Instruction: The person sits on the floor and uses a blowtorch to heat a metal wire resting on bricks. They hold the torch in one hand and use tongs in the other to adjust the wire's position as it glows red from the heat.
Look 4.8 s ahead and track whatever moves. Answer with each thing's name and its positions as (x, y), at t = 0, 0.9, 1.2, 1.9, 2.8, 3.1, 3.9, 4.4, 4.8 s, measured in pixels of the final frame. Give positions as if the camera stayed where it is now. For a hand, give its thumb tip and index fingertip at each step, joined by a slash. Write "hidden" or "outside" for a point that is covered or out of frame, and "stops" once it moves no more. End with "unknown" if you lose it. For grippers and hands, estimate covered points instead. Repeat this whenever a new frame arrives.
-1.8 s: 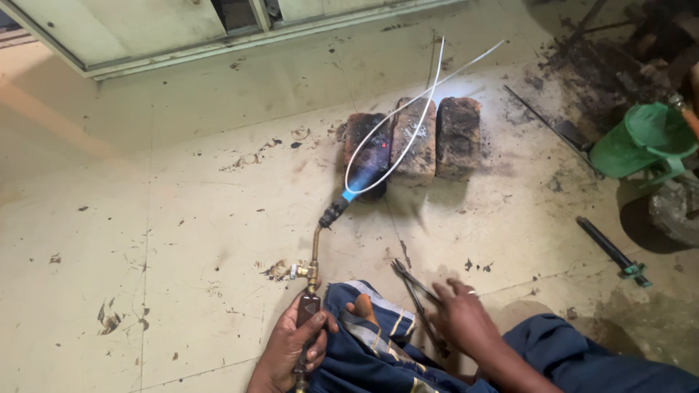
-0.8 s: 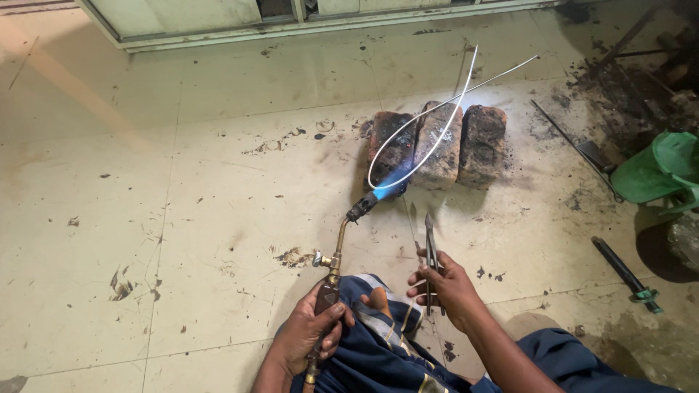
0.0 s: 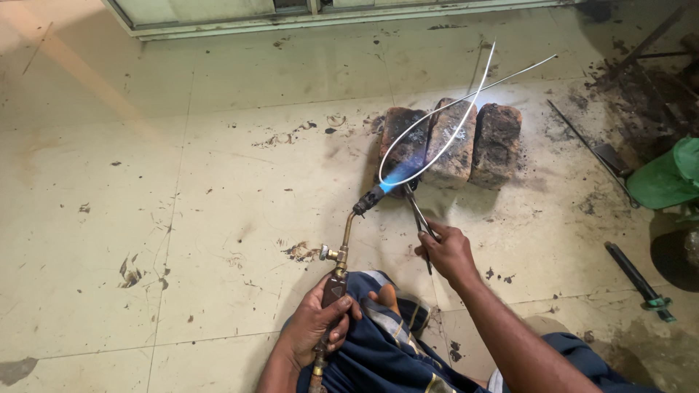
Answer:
dark metal tongs: (423, 223) (429, 219) (437, 221) (439, 231) (434, 232) (426, 229) (431, 232) (433, 231) (442, 240)
right hand: (420, 234)/(426, 222) (427, 229)/(432, 212) (437, 234)/(441, 216) (442, 247)/(446, 230) (432, 245)/(439, 227) (422, 242)/(430, 226) (427, 244)/(434, 229) (432, 245)/(438, 229) (442, 257)/(448, 241)

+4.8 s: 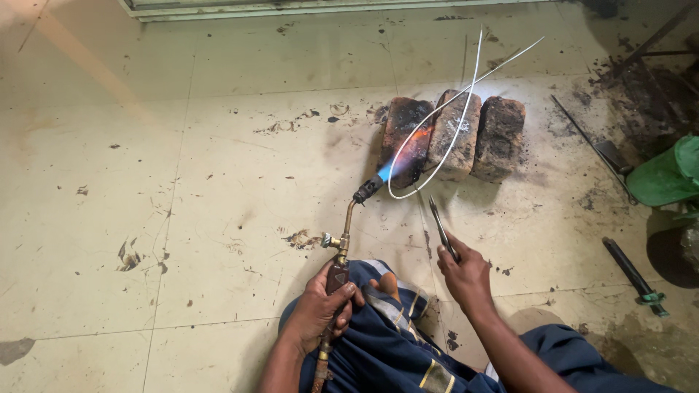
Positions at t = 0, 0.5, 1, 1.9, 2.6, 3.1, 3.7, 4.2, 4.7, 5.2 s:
brass blowtorch with brown handle: (344, 243) (339, 260) (342, 269) (342, 273) (341, 272) (341, 272) (339, 271) (343, 272) stops
dark metal tongs: (442, 233) (473, 275) (472, 275) (472, 274) (470, 274) (469, 273) (469, 272) (468, 273) (465, 272) (462, 270)
left hand: (355, 282)/(353, 272) (352, 302)/(348, 279) (350, 313)/(344, 287) (349, 317)/(343, 288) (349, 316)/(343, 289) (348, 315)/(345, 292) (349, 314)/(342, 289) (350, 316)/(348, 298) (351, 314)/(349, 287) (351, 311)/(346, 281)
right hand: (441, 250)/(447, 234) (470, 290)/(475, 274) (469, 290)/(474, 274) (468, 290)/(474, 273) (468, 290)/(473, 274) (467, 290)/(472, 273) (467, 289)/(472, 273) (467, 291)/(473, 274) (465, 290)/(468, 273) (461, 288)/(466, 271)

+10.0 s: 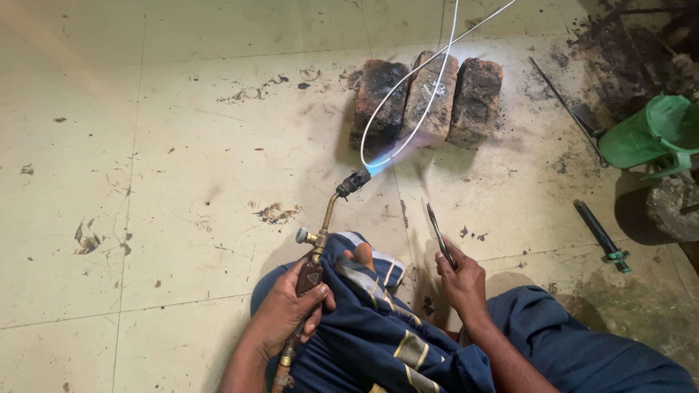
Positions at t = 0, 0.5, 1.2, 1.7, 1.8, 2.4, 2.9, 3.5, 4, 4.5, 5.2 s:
dark metal tongs: (440, 239) (442, 239) (442, 238) (440, 238) (440, 238) (441, 237) (442, 239) (441, 236) (438, 236) (439, 233) (431, 225)
right hand: (440, 257)/(444, 240) (440, 257)/(444, 239) (441, 257)/(445, 240) (438, 256)/(444, 239) (438, 256)/(443, 239) (439, 255)/(444, 239) (439, 256)/(444, 239) (439, 254)/(444, 237) (438, 252)/(443, 235) (437, 249)/(442, 233) (429, 239)/(434, 223)

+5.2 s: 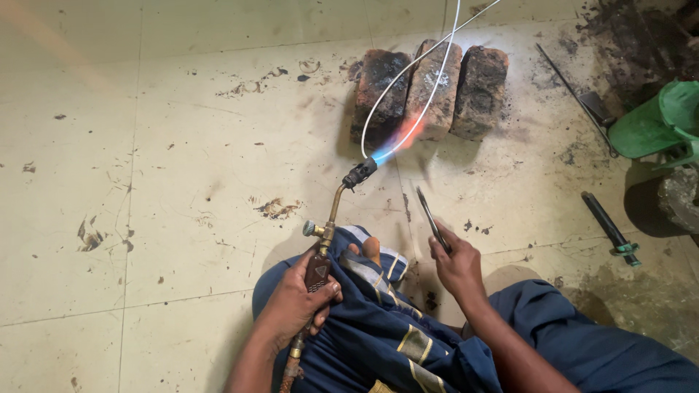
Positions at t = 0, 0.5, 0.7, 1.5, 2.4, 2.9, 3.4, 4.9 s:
brass blowtorch with brown handle: (328, 234) (326, 232) (325, 232) (326, 232) (343, 204) (333, 203) (335, 203) (342, 198)
dark metal tongs: (434, 224) (411, 190) (408, 190) (405, 182) (383, 196) (457, 242) (450, 239) (445, 240)
looped silver metal wire: (437, 84) (437, 84) (434, 80) (426, 82) (415, 71) stops
left hand: (340, 283)/(335, 263) (339, 280)/(333, 268) (338, 280)/(333, 265) (342, 279)/(333, 258) (358, 250)/(336, 218) (351, 245)/(344, 231) (351, 244)/(346, 230) (357, 239)/(348, 217)
right hand: (432, 238)/(437, 222) (410, 204)/(414, 188) (407, 206)/(411, 189) (403, 196)/(408, 184) (386, 209)/(389, 194) (457, 261)/(460, 243) (452, 258)/(454, 240) (446, 260)/(449, 240)

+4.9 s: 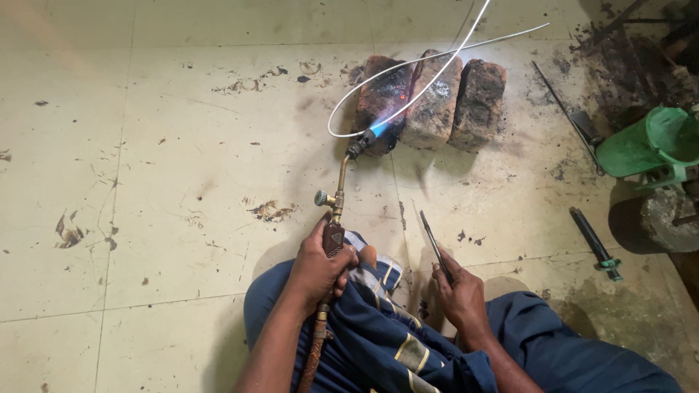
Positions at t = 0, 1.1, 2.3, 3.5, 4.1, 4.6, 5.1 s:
brass blowtorch with brown handle: (337, 203) (330, 194) (336, 200) (342, 205) (347, 228) (349, 246) (351, 239)
dark metal tongs: (436, 248) (421, 252) (411, 260) (426, 252) (489, 85) (476, 74) (484, 77)
looped silver metal wire: (424, 91) (424, 91) (424, 91) (424, 91) (424, 91) (428, 80) (440, 82)
left hand: (352, 245)/(342, 222) (344, 243)/(339, 226) (357, 250)/(339, 221) (364, 260)/(328, 215) (369, 283)/(343, 245) (370, 303)/(335, 248) (374, 295)/(340, 246)
right hand: (436, 268)/(439, 248) (421, 273)/(427, 254) (409, 278)/(415, 258) (427, 268)/(430, 255) (487, 100)/(497, 98) (481, 80)/(481, 78) (491, 91)/(495, 86)

